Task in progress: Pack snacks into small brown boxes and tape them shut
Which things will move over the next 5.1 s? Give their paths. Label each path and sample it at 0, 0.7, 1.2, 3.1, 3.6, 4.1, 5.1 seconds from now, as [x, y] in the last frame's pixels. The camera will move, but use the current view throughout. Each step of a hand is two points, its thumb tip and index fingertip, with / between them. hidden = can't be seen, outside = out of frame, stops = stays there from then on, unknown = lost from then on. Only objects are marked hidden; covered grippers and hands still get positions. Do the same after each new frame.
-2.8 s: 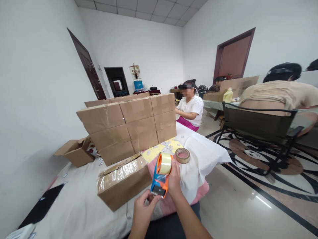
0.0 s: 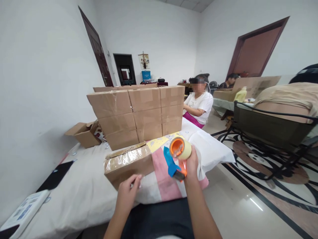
orange and blue tape dispenser: [177, 158] [162, 141] [162, 141] [164, 139] [166, 138] [163, 139] [168, 136]
strip of clear tape: [137, 184] [125, 169] [124, 170] [125, 169] [127, 168] [127, 165] [158, 126]
left hand: [140, 176]/[142, 182] [132, 164]/[127, 161] [131, 168]/[126, 164] [132, 166]/[127, 163] [133, 165]/[129, 163] [132, 158]/[129, 155] [165, 126]/[157, 116]
right hand: [192, 144]/[183, 144] [164, 135]/[165, 136] [162, 136]/[164, 132] [162, 131]/[164, 130] [162, 132]/[165, 129] [162, 132]/[164, 128] [173, 124]/[170, 122]

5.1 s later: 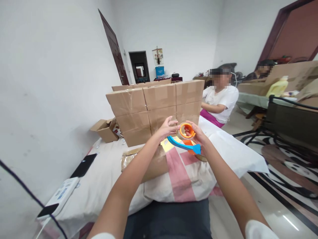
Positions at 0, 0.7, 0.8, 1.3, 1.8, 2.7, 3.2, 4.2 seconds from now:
orange and blue tape dispenser: [185, 138] [179, 141] stops
small brown cardboard box: [148, 164] [148, 164] [148, 164] [148, 164] [148, 164] [143, 162] [180, 159] [203, 118]
strip of clear tape: [173, 126] [153, 129] [147, 133] [139, 143] [140, 154] hidden hidden hidden
left hand: [182, 126]/[172, 116] [152, 125]/[151, 125] [146, 131]/[145, 128] [133, 151]/[131, 144] [141, 162]/[143, 158] [145, 167]/[149, 160] [148, 166]/[147, 160] [87, 144]/[86, 142]
right hand: [191, 125]/[186, 122] [172, 131]/[176, 126] [162, 124]/[163, 124] [140, 140]/[143, 142] [142, 153]/[144, 152] [159, 163]/[156, 143] [197, 170]/[202, 153] [170, 112]/[171, 108]

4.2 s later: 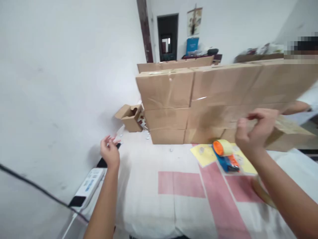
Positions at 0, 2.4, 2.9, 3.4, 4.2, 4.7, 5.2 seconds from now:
small brown cardboard box: [131, 118] [192, 152] [188, 156] [187, 154] [185, 149] [192, 153] [196, 155]
white and brown snack pouch: [144, 121] [178, 178] [177, 186] [241, 131] [185, 156] [187, 156] [194, 154]
right hand: [239, 121]/[245, 115] [191, 179]/[189, 166] [192, 188]/[193, 188] [266, 146]/[261, 143] [196, 153]/[197, 158] [199, 160]/[201, 157] [212, 152]/[205, 147]

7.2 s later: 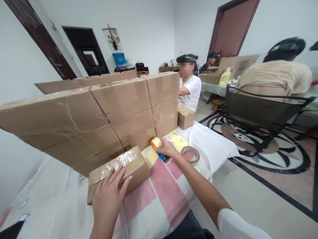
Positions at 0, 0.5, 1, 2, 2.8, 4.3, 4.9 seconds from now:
orange and blue tape dispenser: [159, 149] [161, 161] [168, 193] [163, 177] [176, 177] [173, 185] [173, 186]
small brown cardboard box: [120, 175] [115, 182] [120, 178] stops
left hand: [128, 177]/[125, 167] [138, 174]/[136, 166] [155, 175]/[157, 163] [164, 192]/[165, 190] [183, 201]/[168, 189] [177, 221]/[165, 209] [179, 224]/[166, 210]
right hand: [156, 150]/[158, 143] [161, 163]/[162, 154] [181, 199]/[174, 178] [166, 170]/[163, 168] [190, 169]/[180, 161] [189, 178]/[180, 171] [190, 178]/[183, 167]

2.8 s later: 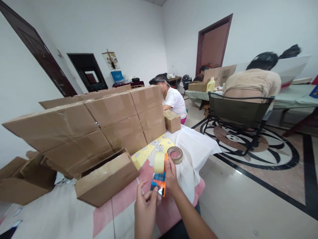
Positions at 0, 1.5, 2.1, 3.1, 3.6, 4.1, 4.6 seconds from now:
orange and blue tape dispenser: [160, 173] [155, 184] stops
left hand: [157, 186]/[149, 181] [151, 203]/[144, 197] [153, 205]/[145, 199] [151, 208]/[144, 207] [150, 210]/[145, 205] [148, 211]/[143, 202] [147, 212]/[142, 204]
right hand: [166, 161]/[161, 157] [164, 168]/[158, 164] [165, 168]/[163, 162] [165, 168]/[161, 164] [165, 167]/[162, 164] [164, 169]/[159, 168] [165, 167]/[161, 165]

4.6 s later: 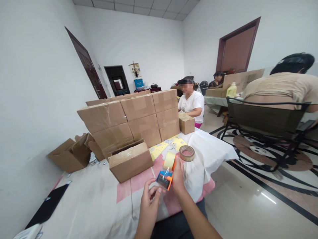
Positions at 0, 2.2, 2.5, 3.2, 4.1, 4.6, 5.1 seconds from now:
orange and blue tape dispenser: [167, 171] [163, 173] [162, 173] [162, 174] [162, 176] [161, 176] [159, 175]
left hand: [160, 186]/[156, 182] [155, 194]/[154, 207] [155, 190]/[154, 206] [154, 188]/[153, 204] [152, 191]/[155, 206] [156, 192]/[157, 197] [155, 193]/[156, 192]
right hand: [177, 157]/[174, 156] [172, 158]/[169, 162] [172, 158]/[169, 160] [171, 159]/[169, 160] [172, 160]/[167, 160] [168, 159]/[166, 158] [168, 158]/[165, 157]

